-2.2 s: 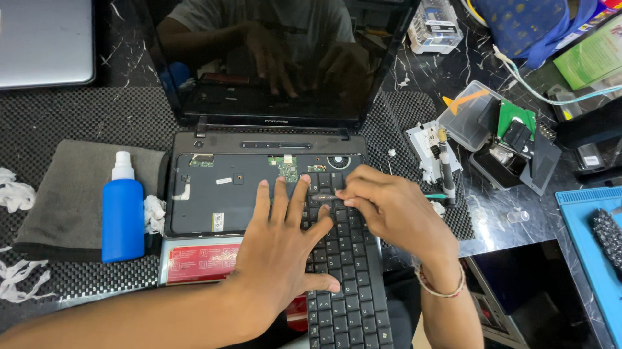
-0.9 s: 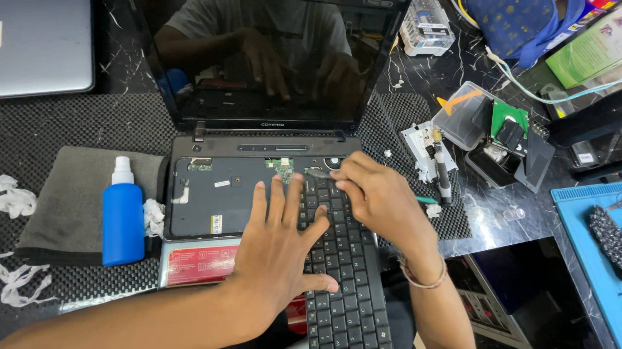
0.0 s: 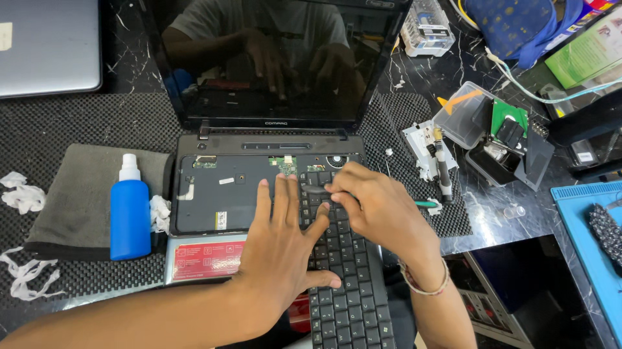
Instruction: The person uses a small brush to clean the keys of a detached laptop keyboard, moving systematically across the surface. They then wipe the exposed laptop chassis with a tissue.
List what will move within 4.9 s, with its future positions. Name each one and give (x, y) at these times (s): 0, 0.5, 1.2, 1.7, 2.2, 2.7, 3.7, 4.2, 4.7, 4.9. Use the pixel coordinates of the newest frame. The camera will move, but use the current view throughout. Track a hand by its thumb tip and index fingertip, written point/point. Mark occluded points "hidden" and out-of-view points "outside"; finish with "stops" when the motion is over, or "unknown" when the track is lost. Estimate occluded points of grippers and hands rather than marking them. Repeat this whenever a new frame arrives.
black laptop keyboard: (348, 267) (347, 266) (346, 266) (347, 265) (346, 265) (349, 265) (349, 265) (346, 267) (363, 265) (366, 260)
green and black toothbrush: (369, 197) (364, 190) (376, 204) (387, 195) (415, 198) (424, 200) (398, 198) (371, 208) (396, 220) (397, 230)
left hand: (342, 284)/(327, 205) (342, 284)/(326, 207) (342, 284)/(326, 207) (342, 283)/(325, 206) (342, 286)/(326, 203) (343, 285)/(323, 191) (343, 285)/(321, 190) (296, 233)/(320, 174) (326, 257)/(320, 195) (336, 268)/(331, 193)
right hand: (341, 192)/(335, 195) (334, 182)/(327, 178) (351, 200)/(344, 201) (359, 191)/(354, 191) (387, 191)/(385, 196) (395, 195)/(390, 196) (369, 194)/(365, 195) (338, 211)/(339, 218) (366, 225)/(368, 232) (366, 234)/(367, 241)

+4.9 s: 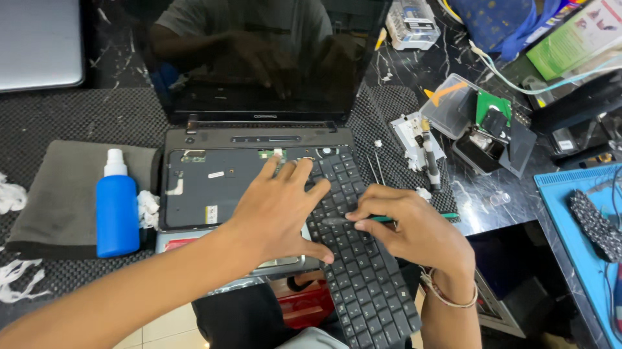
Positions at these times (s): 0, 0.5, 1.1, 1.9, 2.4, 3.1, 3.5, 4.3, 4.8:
black laptop keyboard: (358, 250) (338, 259) (337, 246) (338, 249) (340, 252) stops
green and black toothbrush: (387, 219) (413, 226) (401, 226) (393, 241) (407, 237) (412, 229) (405, 225) (403, 220) (401, 220)
left hand: (328, 260)/(321, 186) (314, 251)/(339, 206) (319, 262)/(342, 204) (316, 275)/(342, 207) (306, 286)/(342, 209) stops
right hand: (356, 224)/(357, 230) (392, 223)/(377, 219) (385, 228)/(372, 218) (374, 244)/(355, 241) (386, 238)/(367, 230) (401, 234)/(376, 237) (392, 233)/(368, 240) (403, 230)/(370, 242) (396, 229)/(367, 241)

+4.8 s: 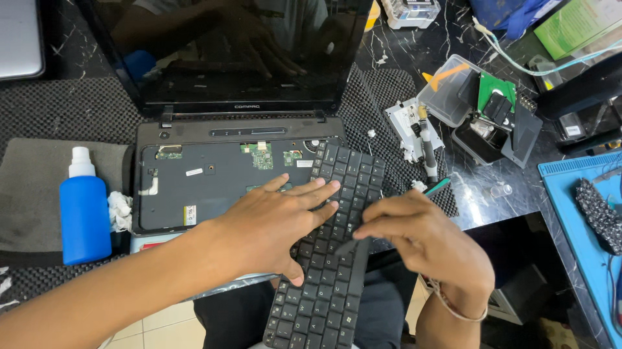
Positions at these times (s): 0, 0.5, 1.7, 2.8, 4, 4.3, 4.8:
black laptop keyboard: (328, 252) (328, 251) (327, 251) (327, 250) (344, 239) (347, 212) (304, 224)
green and black toothbrush: (394, 216) (398, 208) (377, 212) (394, 220) (420, 235) (423, 260) (414, 271)
left hand: (293, 286)/(332, 206) (292, 285)/(332, 206) (291, 276)/(335, 204) (290, 276)/(331, 204) (357, 210)/(352, 145) (345, 183)/(367, 144) (382, 223)/(380, 158)
right hand: (388, 227)/(357, 240) (395, 224)/(359, 231) (362, 219)/(334, 222) (378, 227)/(350, 224) (401, 223)/(403, 200) (425, 233)/(482, 188) (402, 245)/(387, 234)

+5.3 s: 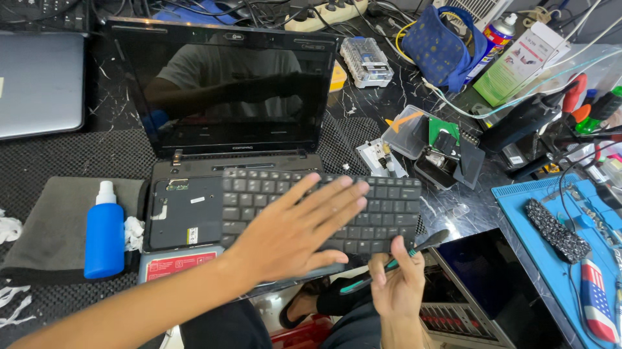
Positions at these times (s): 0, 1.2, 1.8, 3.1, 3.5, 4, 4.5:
black laptop keyboard: (321, 213) (338, 208) (335, 203) (176, 245) (147, 253) (311, 241) (409, 252)
green and black toothbrush: (394, 264) (367, 257) (341, 277) (278, 267) (251, 272) (341, 292) (418, 300)
left hand: (350, 262)/(365, 198) (322, 243)/(331, 176) (320, 240)/(327, 173) (207, 305)/(119, 246) (187, 316)/(79, 262) (263, 273)/(261, 232) (350, 248)/(359, 224)
right hand: (399, 238)/(386, 235) (365, 237)/(374, 209) (336, 259)/(341, 223) (269, 252)/(260, 252) (232, 261)/(227, 244) (344, 248)/(332, 249) (427, 267)/(403, 262)

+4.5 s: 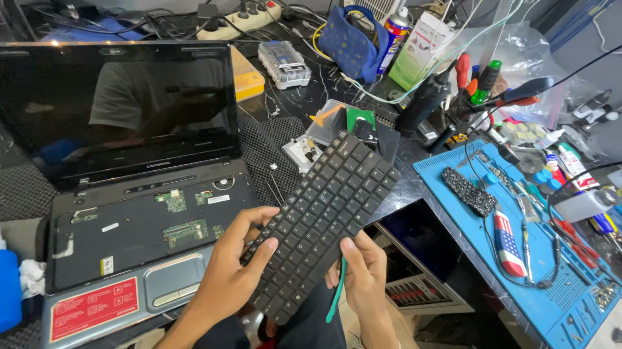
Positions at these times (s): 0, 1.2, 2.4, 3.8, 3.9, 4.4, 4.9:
black laptop keyboard: (319, 228) (44, 315) outside outside stops
green and black toothbrush: (342, 271) outside outside outside outside outside (88, 324)
left hand: (272, 237)/(280, 214) outside outside outside outside outside (43, 293)/(55, 300)
right hand: (345, 240)/(326, 241) (46, 329)/(37, 328) outside outside outside outside (85, 303)/(97, 300)

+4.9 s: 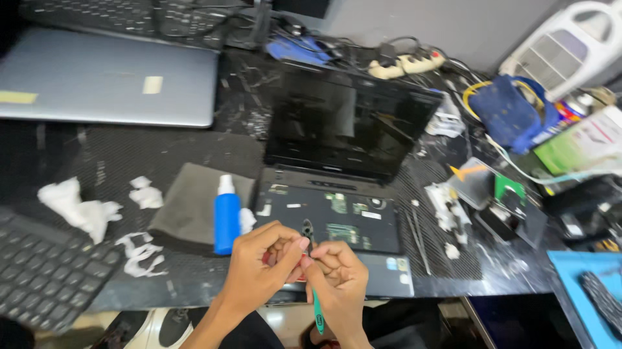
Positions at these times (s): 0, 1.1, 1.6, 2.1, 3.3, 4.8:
green and black toothbrush: (313, 276) (420, 243) (424, 240) (420, 246) (418, 246) (430, 267)
blue spray bottle: (226, 218) (226, 218) (235, 208) (220, 211) stops
left hand: (304, 242)/(304, 249) (379, 187)/(386, 203) (394, 185)/(404, 203) (378, 237)/(395, 213) (392, 226)/(402, 219) (418, 238)/(421, 242)
right hand: (306, 258)/(314, 260) (424, 258)/(422, 236) (440, 258)/(428, 237) (433, 259)/(421, 240) (428, 257)/(422, 246) (469, 256)/(470, 251)

